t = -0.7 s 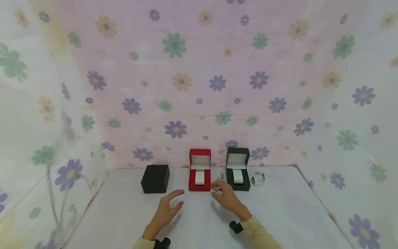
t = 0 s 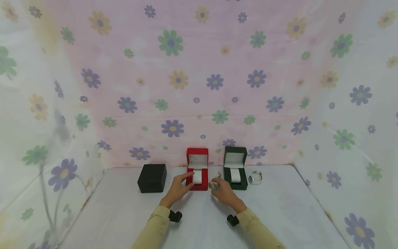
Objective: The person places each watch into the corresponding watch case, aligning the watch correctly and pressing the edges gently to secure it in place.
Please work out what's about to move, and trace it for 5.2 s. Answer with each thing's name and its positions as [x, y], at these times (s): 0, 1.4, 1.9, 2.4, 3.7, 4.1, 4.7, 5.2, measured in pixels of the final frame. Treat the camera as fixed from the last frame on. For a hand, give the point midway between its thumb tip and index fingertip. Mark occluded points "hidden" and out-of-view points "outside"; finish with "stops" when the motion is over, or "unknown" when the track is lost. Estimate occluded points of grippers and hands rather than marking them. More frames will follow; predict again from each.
gold watch with cream strap: [213, 183] [212, 180] [212, 180] [211, 179] [212, 181] [214, 180] [216, 172] [214, 172]
left hand: [190, 179] [192, 176] [193, 176] [194, 175] [193, 175] [194, 172] [198, 179] [199, 183]
right hand: [208, 186] [206, 180] [206, 179] [207, 179] [208, 181] [210, 180] [212, 171] [211, 170]

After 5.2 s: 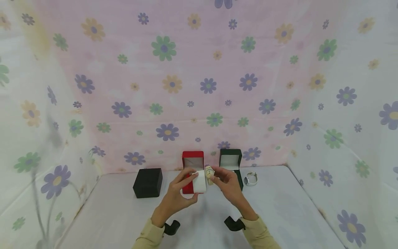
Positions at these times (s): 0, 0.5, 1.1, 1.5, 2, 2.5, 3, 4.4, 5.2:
gold watch with cream strap: [210, 174] [207, 175] [206, 181] [205, 182] [202, 181] [202, 179] [197, 178] [204, 195] [207, 198]
white watch cushion: [199, 182] [199, 183] [199, 187] [199, 190] [198, 187] [198, 184] [194, 183] [200, 199] [200, 202]
left hand: [195, 185] [195, 186] [193, 189] [193, 190] [191, 187] [190, 186] [187, 185] [193, 197] [194, 199]
right hand: [206, 172] [204, 174] [203, 180] [202, 181] [198, 187] [200, 187] [197, 194] [201, 197] [200, 202]

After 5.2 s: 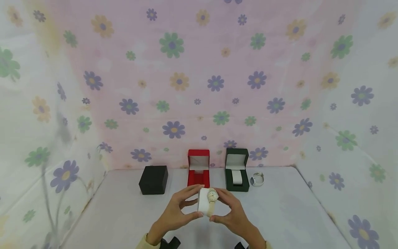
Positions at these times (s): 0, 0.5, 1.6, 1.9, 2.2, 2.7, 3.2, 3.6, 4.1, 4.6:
gold watch with cream strap: [213, 197] [214, 196] [210, 207] [205, 210] [201, 207] [204, 208] [202, 193] [203, 193] [204, 197] [204, 200]
white watch cushion: [206, 201] [208, 201] [207, 213] [203, 215] [200, 212] [202, 213] [199, 199] [200, 199] [202, 201] [203, 204]
left hand: [200, 198] [201, 198] [202, 207] [197, 210] [193, 209] [195, 210] [193, 196] [193, 194] [196, 196] [195, 199]
right hand: [205, 202] [209, 201] [202, 212] [199, 213] [199, 210] [199, 212] [196, 190] [196, 191] [198, 197] [201, 202]

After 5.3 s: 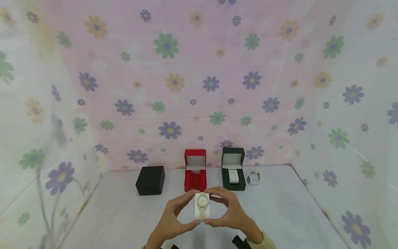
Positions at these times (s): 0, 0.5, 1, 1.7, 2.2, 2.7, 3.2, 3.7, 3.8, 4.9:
gold watch with cream strap: [203, 203] [205, 210] [205, 223] [205, 204] [199, 184] [196, 176] stops
white watch cushion: [201, 206] [204, 214] [205, 228] [204, 207] [198, 186] [195, 178] stops
left hand: [194, 204] [196, 211] [199, 224] [199, 205] [192, 185] [190, 177] stops
right hand: [200, 205] [202, 211] [204, 224] [203, 206] [197, 186] [194, 177] stops

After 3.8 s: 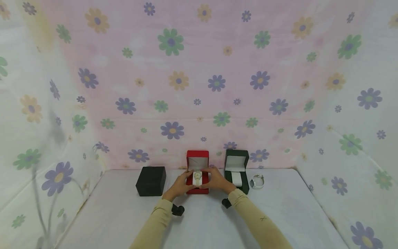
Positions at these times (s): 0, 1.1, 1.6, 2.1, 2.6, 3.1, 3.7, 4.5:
left hand: [191, 178] [191, 178] [191, 178] [182, 172] [182, 155] [186, 151] [187, 154] [186, 179]
right hand: [195, 179] [195, 179] [195, 179] [200, 179] [207, 155] [199, 151] [199, 154] [197, 180]

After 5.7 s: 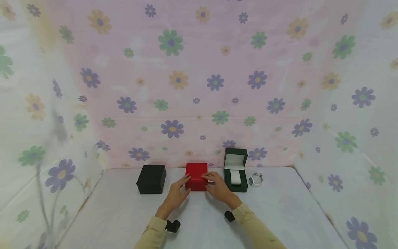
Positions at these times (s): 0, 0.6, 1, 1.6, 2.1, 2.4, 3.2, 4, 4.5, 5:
left hand: [186, 183] [192, 194] [203, 204] [229, 194] [234, 174] stops
right hand: [199, 181] [216, 200] [240, 193] [249, 176] [246, 178] stops

